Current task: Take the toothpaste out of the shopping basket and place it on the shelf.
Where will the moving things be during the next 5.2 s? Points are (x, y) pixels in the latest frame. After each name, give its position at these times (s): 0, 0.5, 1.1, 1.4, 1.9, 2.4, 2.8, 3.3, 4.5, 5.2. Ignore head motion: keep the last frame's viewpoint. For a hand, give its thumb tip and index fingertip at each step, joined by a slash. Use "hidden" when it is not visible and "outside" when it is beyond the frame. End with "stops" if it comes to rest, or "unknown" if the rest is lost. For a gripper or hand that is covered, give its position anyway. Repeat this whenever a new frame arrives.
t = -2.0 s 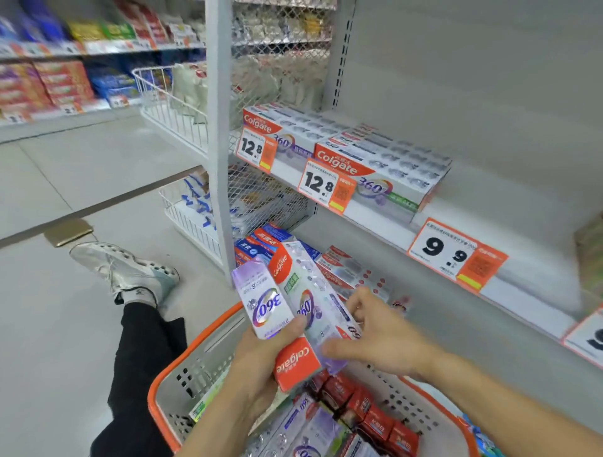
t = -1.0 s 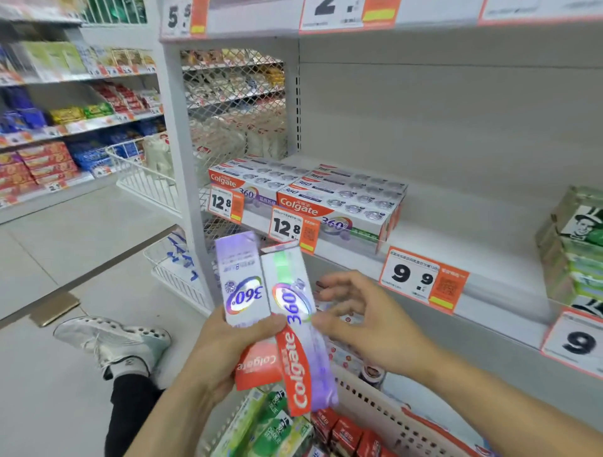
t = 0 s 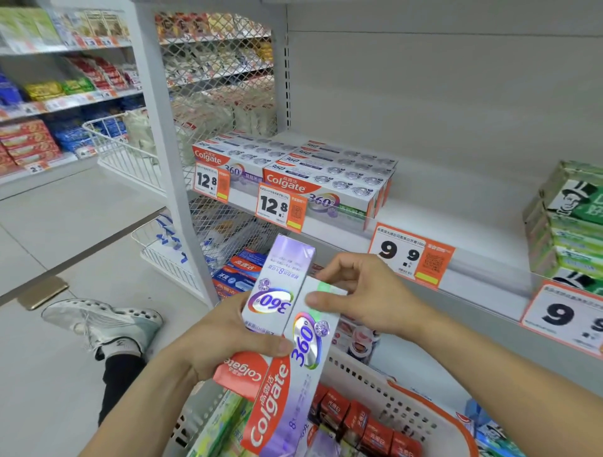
Colgate 360 toothpaste box with green label: (294, 367) (318, 248) (367, 136) (357, 139) (363, 140) (349, 143) (355, 141) stops
Colgate 360 toothpaste box with purple label: (267, 311) (223, 275) (245, 202) (266, 208) (264, 215) (267, 213) (271, 207) (256, 191) (233, 90) (272, 129)
left hand: (292, 352)/(297, 313) (264, 292)/(256, 269) (281, 203)/(269, 196) (301, 211)/(283, 202) (303, 215)/(278, 209) (302, 212)/(281, 208) (288, 214)/(268, 202) (240, 213)/(238, 170) (198, 143)/(175, 132) (263, 169)/(269, 151)
right hand: (304, 296)/(316, 287) (369, 218)/(383, 209) (408, 151)/(422, 148) (383, 134)/(393, 122) (362, 137)/(384, 127) (391, 159)/(401, 135) (389, 154)/(393, 127) (256, 157)/(267, 172) (227, 89)/(234, 100) (271, 132)/(283, 121)

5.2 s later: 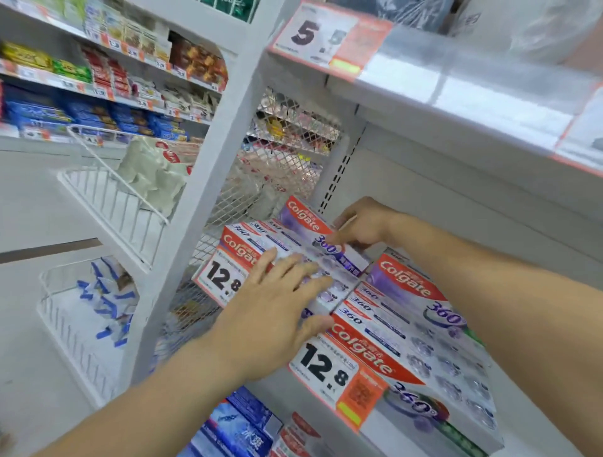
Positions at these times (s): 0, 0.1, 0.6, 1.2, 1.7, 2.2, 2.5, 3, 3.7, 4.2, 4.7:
Colgate 360 toothpaste box with purple label: hidden hidden hidden hidden outside outside outside outside outside outside (348, 197)
Colgate 360 toothpaste box with purple label: hidden hidden hidden outside outside outside outside outside outside hidden (274, 307)
left hand: (336, 316)/(333, 279) (333, 316)/(330, 282) (336, 321)/(338, 272) outside outside outside outside outside outside outside/(305, 428) (278, 298)/(255, 295)
right hand: (323, 243)/(334, 233) (318, 250)/(326, 241) (316, 231)/(320, 221) outside outside outside outside outside outside outside (351, 188)/(357, 185)

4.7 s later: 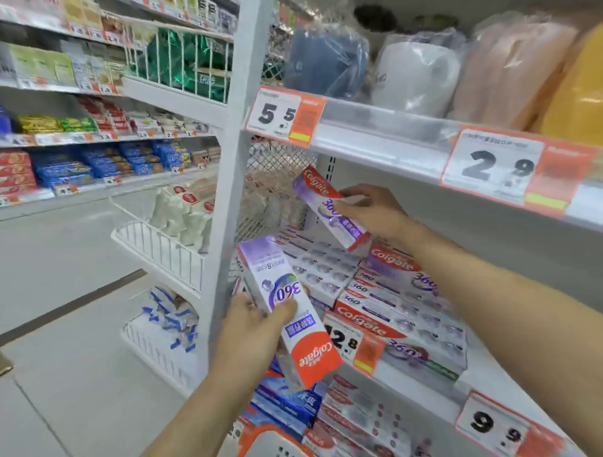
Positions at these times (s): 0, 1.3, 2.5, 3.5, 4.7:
Colgate 360 toothpaste box with purple label: (332, 209) (327, 237) (296, 223) (296, 223) hidden
Colgate 360 toothpaste box with purple label: (288, 311) (276, 285) (272, 269) (311, 206) (331, 229)
left hand: (292, 302)/(277, 303) (287, 286)/(275, 279) (286, 272)/(276, 261) (296, 280)/(285, 245) (309, 293)/(310, 275)
right hand: (332, 203)/(338, 196) (334, 248)/(332, 239) (294, 227)/(297, 218) (314, 210)/(322, 196) (334, 236)/(337, 221)

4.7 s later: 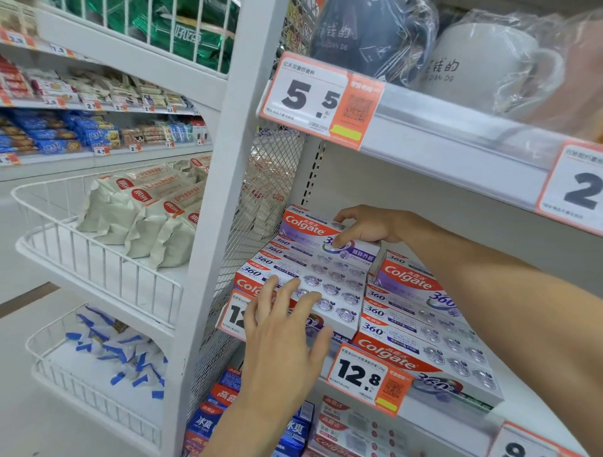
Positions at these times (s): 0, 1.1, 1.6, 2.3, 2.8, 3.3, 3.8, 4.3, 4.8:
Colgate 360 toothpaste box with purple label: (329, 238) hidden hidden hidden (319, 223) stops
Colgate 360 toothpaste box with purple label: hidden outside outside outside outside (455, 375) (358, 265) (328, 243) (325, 244)
Colgate 360 toothpaste box with purple label: hidden outside outside outside outside (342, 442) (305, 379) (316, 375) (321, 370)
left hand: (327, 325)/(321, 299) outside outside outside outside (349, 436)/(315, 393) (303, 366)/(280, 355) (314, 356)/(293, 340) (320, 350)/(301, 349)
right hand: (333, 247)/(332, 228) outside outside outside outside (447, 315)/(452, 287) (370, 276)/(386, 258) (344, 254)/(345, 226) (346, 255)/(334, 225)

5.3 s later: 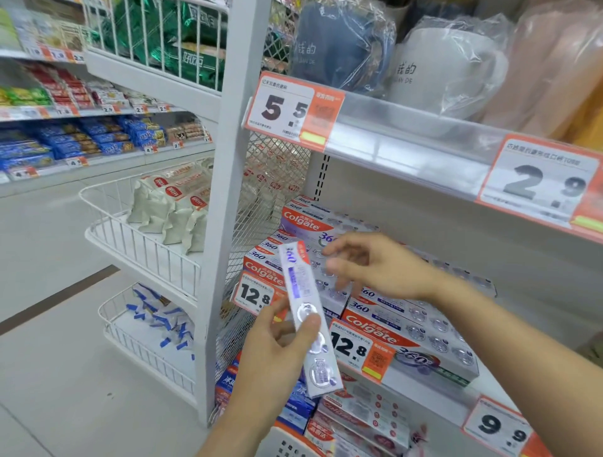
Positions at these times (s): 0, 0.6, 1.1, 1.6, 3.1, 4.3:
Colgate 360 toothpaste box with purple label: (310, 318) (335, 281) (335, 229) (311, 237) hidden hidden
left hand: (314, 316)/(298, 297) (324, 335)/(302, 306) (340, 312)/(294, 259) (333, 321)/(327, 273) outside outside
right hand: (324, 264)/(322, 253) (357, 265)/(357, 254) (321, 257)/(336, 226) (332, 246)/(324, 224) outside outside

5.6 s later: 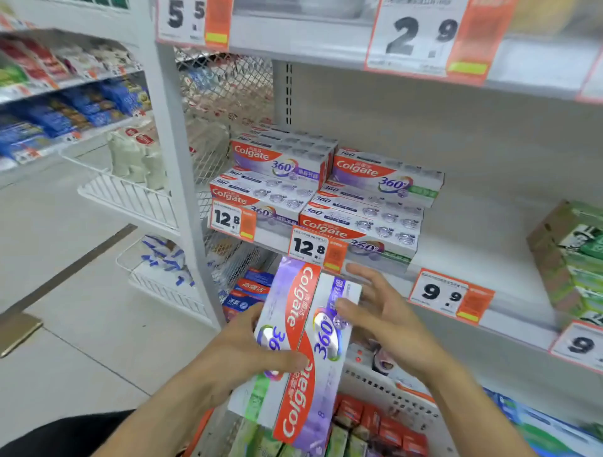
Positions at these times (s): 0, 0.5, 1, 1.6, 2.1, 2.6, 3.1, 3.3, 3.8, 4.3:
Colgate 360 toothpaste box with purple label: (318, 363) (317, 158) (266, 167) (267, 169) (260, 167) (267, 157) stops
Colgate 360 toothpaste box with green label: (275, 341) (202, 261) (202, 259) (214, 260) (225, 260) (247, 236) (352, 186) (391, 176) (379, 187) (376, 189)
left hand: (305, 374)/(299, 327) (232, 257)/(217, 249) (225, 249)/(212, 250) (239, 246)/(221, 248) (241, 243)/(226, 250) (257, 236)/(240, 221) (308, 175)/(296, 175) (313, 179)/(299, 149) (321, 194)/(317, 162) (321, 194)/(318, 162)
right hand: (333, 305)/(340, 269) (357, 124)/(367, 95) (287, 179)/(309, 162) (291, 190)/(299, 160) (285, 189)/(285, 166) (293, 262)/(287, 231) (408, 167)/(397, 166) (445, 160)/(437, 150) (404, 210)/(410, 177) (406, 205)/(409, 174)

